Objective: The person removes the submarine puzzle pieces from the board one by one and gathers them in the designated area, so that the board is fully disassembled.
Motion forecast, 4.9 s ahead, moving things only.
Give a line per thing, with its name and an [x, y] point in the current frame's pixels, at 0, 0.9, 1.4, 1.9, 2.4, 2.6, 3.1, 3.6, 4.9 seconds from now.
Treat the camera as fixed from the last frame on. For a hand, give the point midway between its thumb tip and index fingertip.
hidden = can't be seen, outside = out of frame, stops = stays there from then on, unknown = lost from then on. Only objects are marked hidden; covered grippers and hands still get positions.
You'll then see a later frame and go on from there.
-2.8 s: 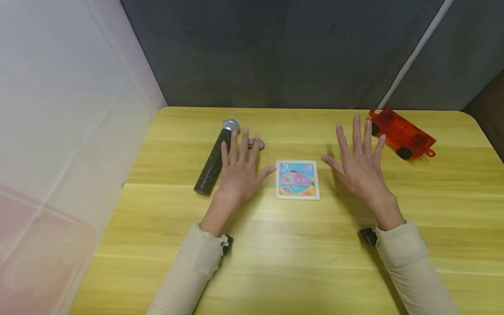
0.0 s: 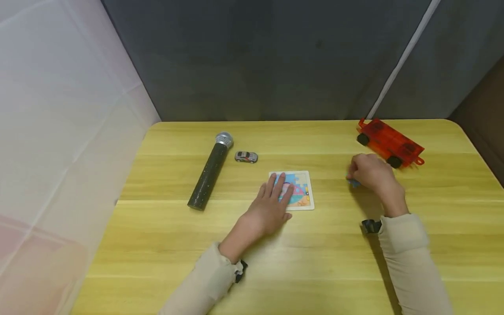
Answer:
blue puzzle edge piece: [291, 179] [289, 178] [334, 175] [331, 179] [336, 176] stops
blue and pink puzzle corner piece: [278, 179] [278, 179] [278, 179] [278, 179] [278, 179] [278, 180] [289, 176] [317, 172] hidden
right hand: [329, 176] [281, 177] [323, 171] [313, 172] [273, 181] [271, 178] [280, 171] [306, 168] [299, 182]

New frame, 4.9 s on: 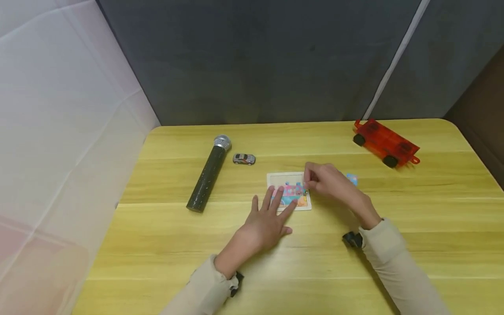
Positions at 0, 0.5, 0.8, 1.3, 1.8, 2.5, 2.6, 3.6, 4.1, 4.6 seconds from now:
pink and blue puzzle piece with dark dot: [303, 189] [356, 197] stops
pink puzzle center piece: [290, 190] [290, 190] [290, 190] [288, 190] [290, 190] [328, 193] [333, 193] stops
pink puzzle edge piece: [277, 190] [277, 190] [277, 190] [277, 190] [277, 190] [277, 190] [277, 190] [283, 184] [317, 188] [315, 188]
right hand: [296, 183] [347, 192] [351, 188] [281, 188] [284, 184] unknown

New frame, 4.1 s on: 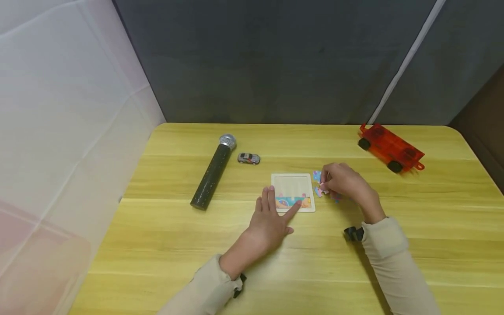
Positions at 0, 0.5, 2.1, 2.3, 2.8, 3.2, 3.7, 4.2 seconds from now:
orange puzzle corner piece: [306, 203] [306, 203] hidden [365, 218] [365, 218] [365, 218] [365, 218] hidden
turquoise and orange puzzle edge piece: [292, 202] [292, 202] [292, 202] [292, 202] [292, 203] [293, 202] [339, 215] [339, 216]

